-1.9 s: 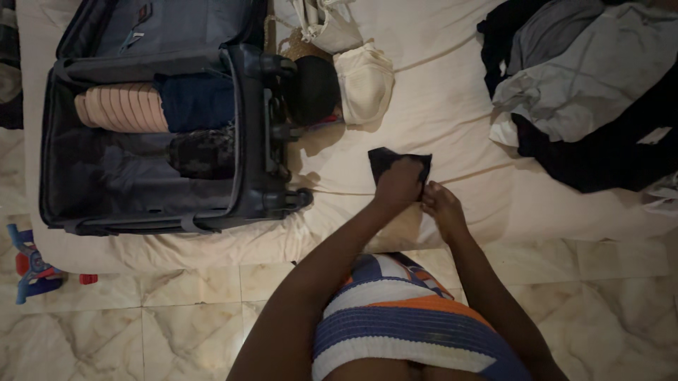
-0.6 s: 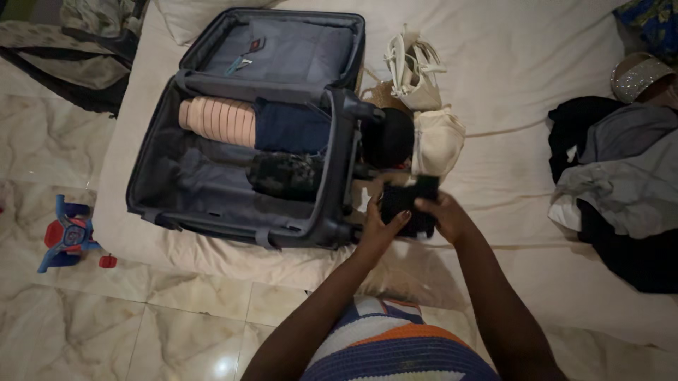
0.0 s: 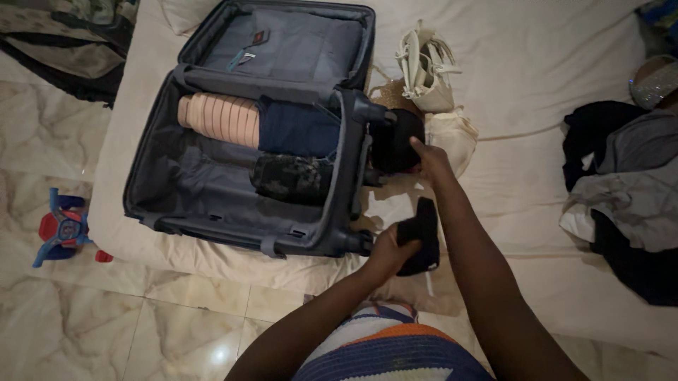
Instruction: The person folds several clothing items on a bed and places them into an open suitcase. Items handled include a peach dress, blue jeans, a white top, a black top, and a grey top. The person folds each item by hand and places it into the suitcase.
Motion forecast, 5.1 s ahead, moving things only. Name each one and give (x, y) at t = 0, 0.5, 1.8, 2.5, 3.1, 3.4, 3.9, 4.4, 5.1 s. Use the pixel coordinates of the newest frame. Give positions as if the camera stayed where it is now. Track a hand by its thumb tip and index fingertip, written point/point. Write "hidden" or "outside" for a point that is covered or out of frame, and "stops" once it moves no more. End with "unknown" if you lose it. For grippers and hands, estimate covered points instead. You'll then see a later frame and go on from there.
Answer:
small black folded garment: (420, 239) (419, 236) (420, 175) (394, 147) (405, 141) stops
black padded bra: (397, 139) (398, 141) (451, 151) (450, 149) (459, 141) stops
light grey patterned shorts: (630, 206) (630, 206) (630, 206) (630, 206) (630, 206) (654, 193) (498, 218) (487, 225) (467, 242)
left hand: (418, 243)/(415, 229) (421, 240)/(416, 230) (419, 178)/(409, 162) (412, 169)/(401, 147) (470, 242)/(471, 209) (481, 252)/(490, 229) (480, 252)/(480, 229) (476, 256)/(479, 247) (465, 286)/(465, 289)
right hand: (412, 139)/(412, 153) (400, 142)/(406, 135) (458, 158)/(458, 155) (457, 161)/(467, 157) (649, 245)/(673, 251) (673, 238)/outside (471, 260)/(465, 248) (536, 241)/(542, 238) (460, 273)/(456, 260)

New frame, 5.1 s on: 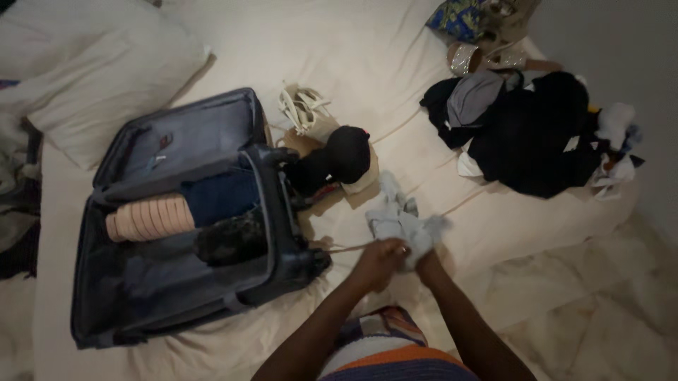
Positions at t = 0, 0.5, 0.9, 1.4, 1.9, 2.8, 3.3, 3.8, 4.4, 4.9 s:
light grey patterned shorts: (403, 222) (402, 250) (387, 284) (471, 273) (498, 254) (480, 211) (496, 236) (500, 208) (491, 215) (552, 211)
left hand: (405, 247)/(408, 251) (384, 307)/(383, 280) (407, 346)/(421, 335) (439, 313)/(454, 312) (484, 198)/(477, 207) (546, 241)/(547, 217) (469, 209)/(471, 193) (435, 182)/(450, 198) (459, 192)/(455, 194) (447, 184)/(451, 190)
right hand: (400, 242)/(394, 235) (433, 233)/(426, 225) (394, 248)/(383, 244) (463, 229)/(449, 230) (544, 225)/(530, 232) (481, 205)/(466, 206) (470, 200)/(453, 200) (571, 187)/(539, 179) (539, 221)/(530, 212) (640, 202)/(663, 185)

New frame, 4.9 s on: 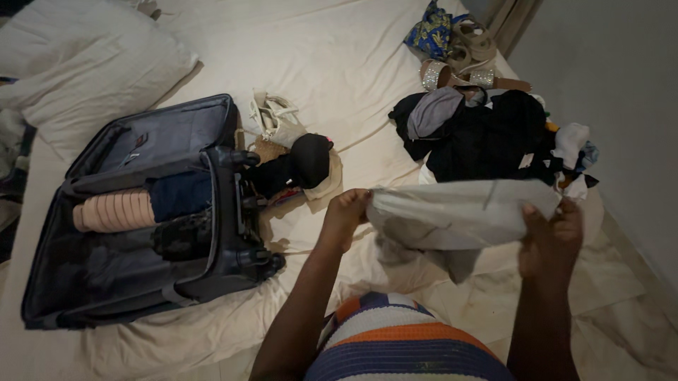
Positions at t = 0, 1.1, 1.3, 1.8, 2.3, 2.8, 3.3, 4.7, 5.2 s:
light grey patterned shorts: (458, 217) (390, 241) (378, 240) (375, 227) (385, 224) (389, 215) (381, 202) (379, 232) (363, 244)
left hand: (367, 192)/(373, 197) (400, 174)/(400, 189) (394, 175)/(391, 187) (275, 139)/(282, 151) (265, 138)/(253, 150) (290, 186)/(287, 178) (276, 204)/(270, 193) (385, 224)/(383, 201) (347, 210)/(340, 198)
right hand: (526, 208)/(548, 193) (409, 211)/(414, 182) (401, 217)/(402, 215) (492, 220)/(472, 201) (461, 254)/(447, 244) (506, 188)/(517, 166) (508, 200)/(507, 185) (393, 241)/(392, 220) (407, 233)/(413, 204)

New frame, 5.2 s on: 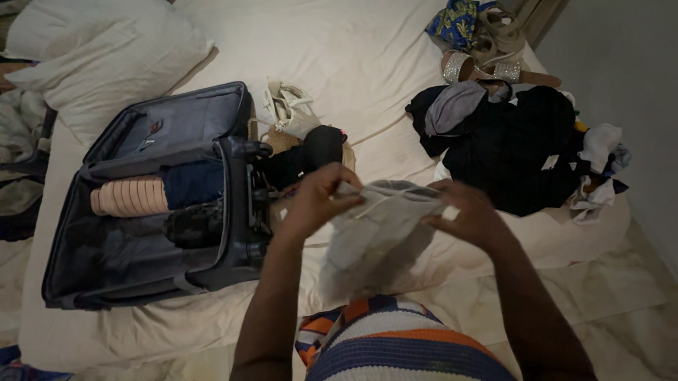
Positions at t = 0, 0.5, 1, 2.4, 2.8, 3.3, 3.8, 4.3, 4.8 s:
light grey patterned shorts: (379, 233) (419, 215) (426, 228) (391, 219) (393, 239) (433, 196) (399, 215) (391, 200) (384, 228)
left hand: (365, 199)/(358, 186) (386, 204)/(396, 197) (410, 216)/(416, 196) (347, 245)/(337, 239) (345, 261)/(329, 268) (357, 179)/(352, 181) (324, 182)/(322, 183) (328, 235)/(320, 231) (338, 246)/(339, 238)
right hand: (424, 223)/(432, 193) (440, 211)/(430, 192) (448, 215)/(461, 193) (430, 249)/(443, 238) (443, 281)/(448, 274) (499, 177)/(501, 172) (487, 179)/(490, 177) (457, 233)/(461, 228) (439, 217)/(448, 207)

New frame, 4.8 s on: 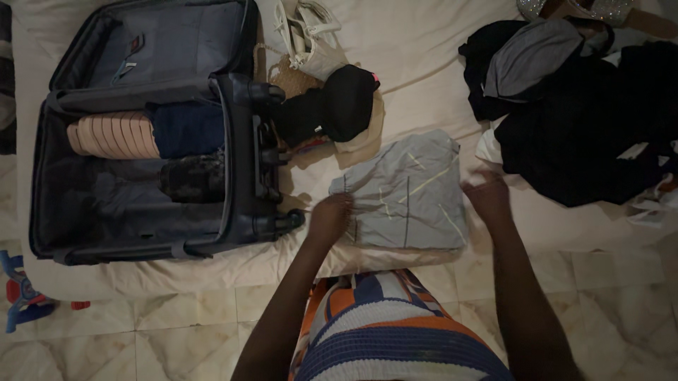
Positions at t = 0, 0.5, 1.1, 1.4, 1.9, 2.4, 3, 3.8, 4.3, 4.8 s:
light grey patterned shorts: (403, 196) (405, 206) (395, 211) (393, 210) (381, 205) (377, 207) (366, 207) (357, 202) (347, 188) (368, 191)
left hand: (349, 208)/(350, 199) (352, 189)/(352, 174) (337, 189)/(320, 186) (349, 206)/(328, 195) (346, 208)/(329, 200) (346, 212)/(329, 204) (343, 217)/(321, 204) (379, 219)/(362, 205) (366, 213)/(355, 204) (356, 222)/(350, 213)
right hand: (462, 185)/(474, 174) (453, 171)/(454, 155) (456, 210)/(472, 207) (440, 210)/(453, 205) (422, 202)/(433, 196) (410, 209)/(427, 200) (387, 208)/(411, 183) (388, 202)/(388, 200) (377, 188)/(372, 187) (370, 197)/(366, 200)

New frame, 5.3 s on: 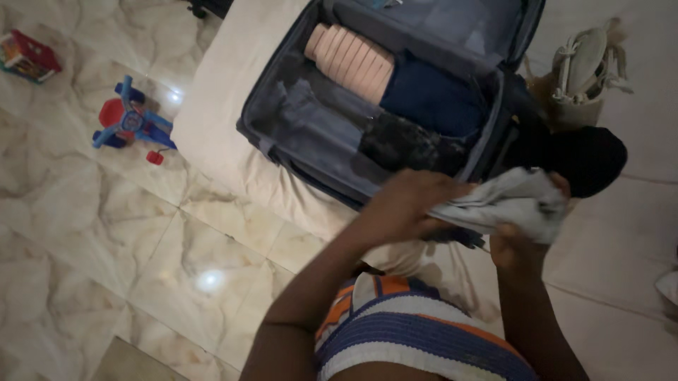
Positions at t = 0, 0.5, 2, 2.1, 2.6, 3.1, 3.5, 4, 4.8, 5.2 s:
black padded bra: (586, 161) (586, 161) (586, 161) (586, 161) (586, 161) (586, 161) (586, 161) (586, 161) (599, 146) (657, 193)
light grey patterned shorts: (506, 203) (417, 191) (387, 185) stops
grey bra with black trim: outside outside outside outside outside (670, 276) outside (648, 328) (578, 261) (614, 269)
left hand: (453, 226)/(468, 187) (389, 184)/(404, 167) (621, 294)/(632, 279) (664, 315)/(675, 300) outside outside/(666, 250) (674, 329)/outside outside/(673, 305) (556, 286)/(556, 259) (588, 288)/(578, 262)
right hand: (504, 220)/(534, 186) (457, 165)/(465, 149) (602, 260)/(595, 252) (675, 269)/(664, 257) outside (650, 313)/(648, 286) outside (628, 304)/(621, 276) (604, 151)/(583, 142) (654, 211)/(650, 190)

